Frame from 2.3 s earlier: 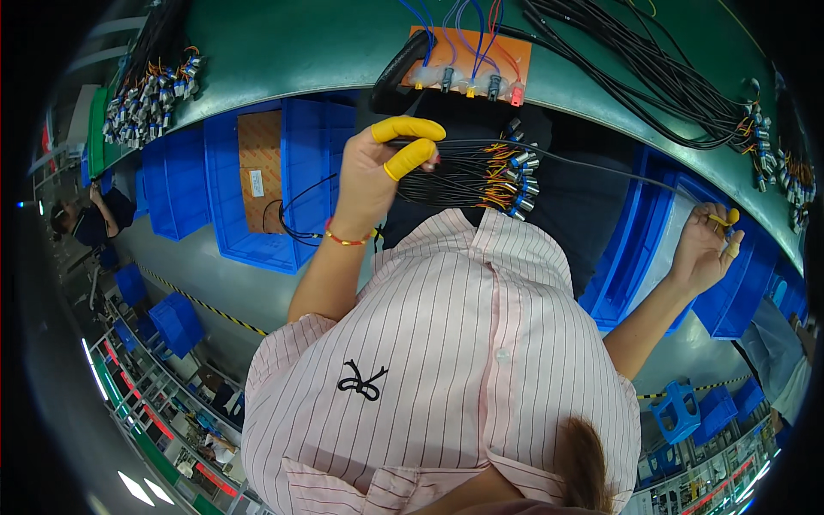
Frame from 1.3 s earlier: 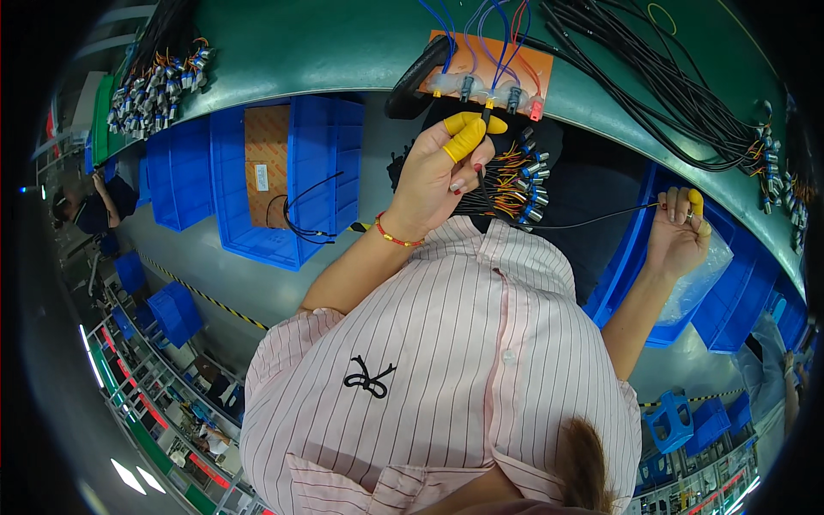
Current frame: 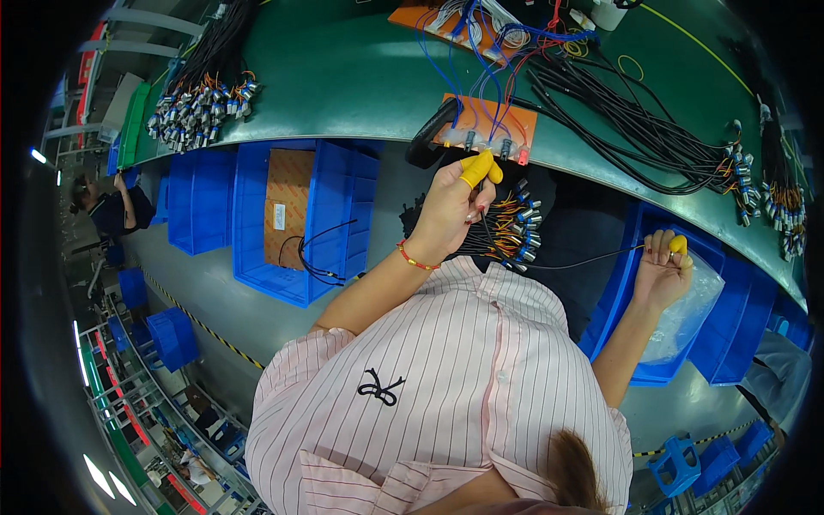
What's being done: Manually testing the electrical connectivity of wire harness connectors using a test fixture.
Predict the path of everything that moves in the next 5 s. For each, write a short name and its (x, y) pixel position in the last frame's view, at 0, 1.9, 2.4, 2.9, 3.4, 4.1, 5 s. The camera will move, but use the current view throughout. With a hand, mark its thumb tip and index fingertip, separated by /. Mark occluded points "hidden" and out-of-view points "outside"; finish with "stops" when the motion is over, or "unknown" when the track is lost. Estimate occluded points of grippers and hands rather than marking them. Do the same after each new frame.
black cable with metal connector: hidden hidden (576, 221) (566, 240) (537, 252) (531, 269) (545, 257)
left hand: (482, 160)/(499, 176) (488, 235)/(492, 227) (486, 222)/(495, 214) (458, 177)/(487, 168) (477, 177)/(494, 178) (470, 166)/(487, 172) (481, 162)/(497, 180)
right hand: (680, 255)/(674, 259) (504, 250)/(504, 229) (721, 259)/(718, 256) (695, 270)/(690, 259) (652, 230)/(638, 233) (657, 231)/(642, 225) (679, 250)/(672, 257)

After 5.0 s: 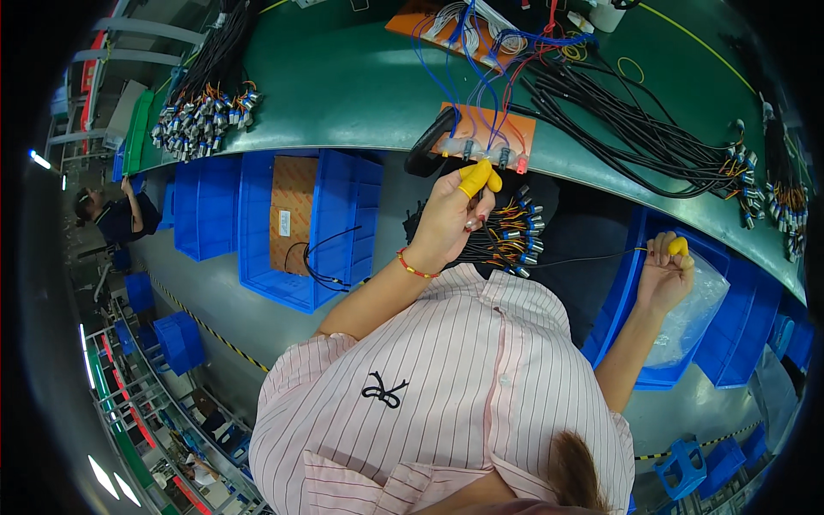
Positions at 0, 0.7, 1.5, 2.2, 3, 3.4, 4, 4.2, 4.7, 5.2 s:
black cable with metal connector: (547, 264) (660, 187) hidden hidden hidden hidden hidden hidden hidden hidden
black cable with metal connector: hidden hidden hidden (582, 220) (548, 259) (545, 259) (535, 274) (535, 273) (544, 281) (547, 277)
left hand: (483, 170)/(499, 188) (568, 124)/(573, 95) (487, 232)/(493, 223) (463, 205)/(472, 190) (461, 180)/(491, 176) (472, 186)/(493, 190) (474, 181)/(493, 189) (474, 178)/(494, 186) (474, 172)/(493, 178) (479, 165)/(500, 183)
right hand: (682, 256)/(676, 263) (781, 251)/(781, 223) unknown

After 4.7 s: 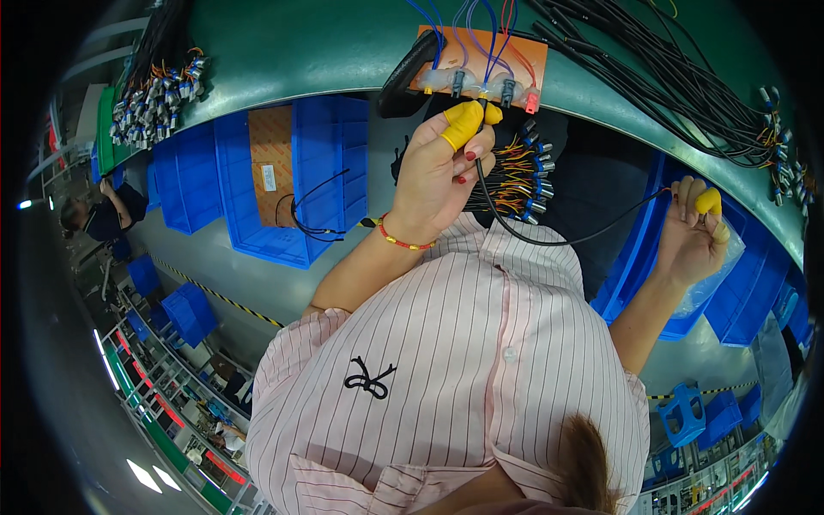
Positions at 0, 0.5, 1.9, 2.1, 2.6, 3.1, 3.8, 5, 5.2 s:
black cable with metal connector: hidden hidden hidden hidden (497, 156) (589, 156) (563, 244) (564, 254) (566, 251)
left hand: (467, 110)/(492, 116) (472, 101)/(501, 123) (482, 162)/(485, 142) (484, 159)/(491, 145) (466, 173)/(473, 156) (432, 129)/(455, 107) (462, 118)/(496, 121) (468, 94)/(502, 118) (475, 99)/(502, 122)
right hand: (717, 222)/(701, 220) (730, 245)/(711, 250) unknown

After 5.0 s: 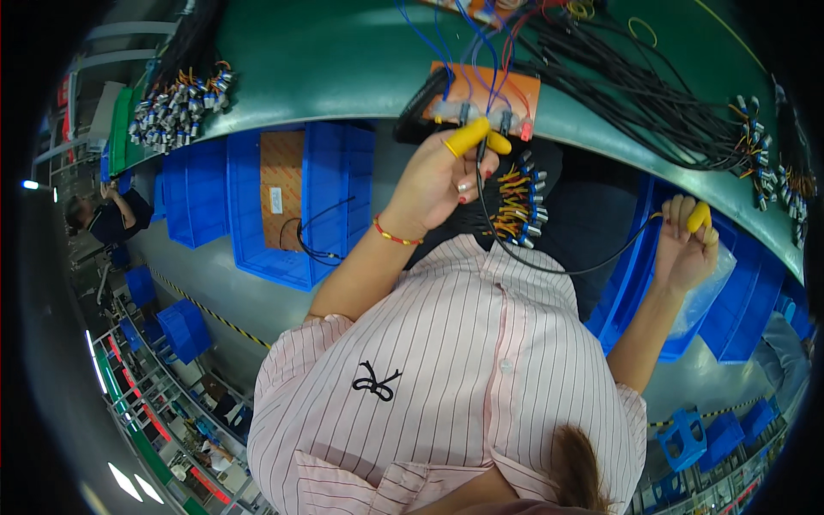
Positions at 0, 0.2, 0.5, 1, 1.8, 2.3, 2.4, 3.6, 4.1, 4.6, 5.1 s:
black cable with metal connector: (558, 272) (560, 270) (566, 294) (627, 311) (654, 157) (631, 171) (631, 171) hidden (666, 199) hidden hidden
loose bunch of black cables: (644, 103) (644, 103) (644, 103) (644, 103) (644, 103) (644, 103) (644, 103) (644, 103) (644, 103) (651, 100) (661, 94)
left hand: (473, 124)/(502, 145) (478, 128)/(501, 149) (503, 190)/(511, 219) (523, 157)/(542, 162) (487, 187)/(494, 172) (488, 186)/(489, 176) (488, 186)/(488, 176) (504, 203)/(510, 194) (559, 221)/(571, 198) (680, 190)/(700, 161) (640, 152)/(661, 141)
right hand: (705, 228)/(695, 235) (704, 234)/(695, 241) (736, 270)/(723, 274) (725, 503)/(728, 481) (781, 168)/(779, 146) (750, 151)/(758, 135) (708, 169)/(720, 146) (714, 192)/(733, 174) (715, 192)/(726, 177) (726, 163)/(749, 151) (750, 148)/(764, 136)

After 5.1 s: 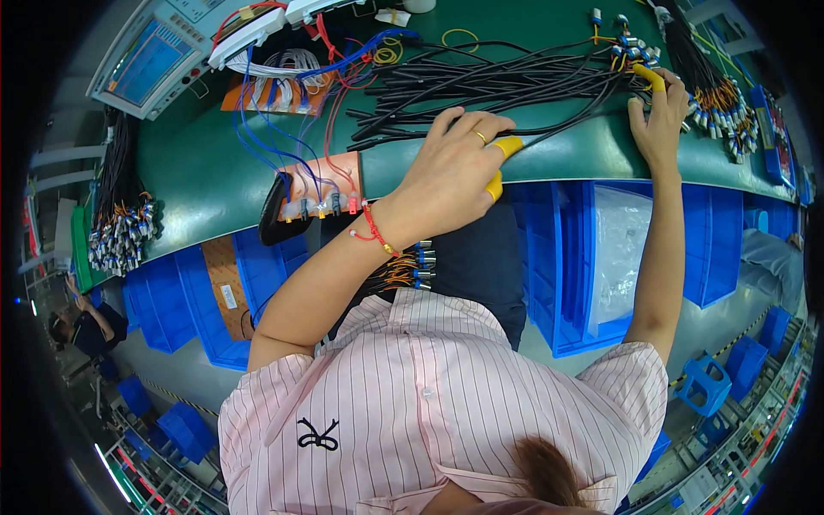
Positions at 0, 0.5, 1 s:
left hand: (488, 166)/(509, 143) (486, 129)/(500, 103) (273, 117)/(255, 78)
right hand: (634, 92)/(646, 69) (556, 59)/(566, 56) (423, 48)/(423, 35)

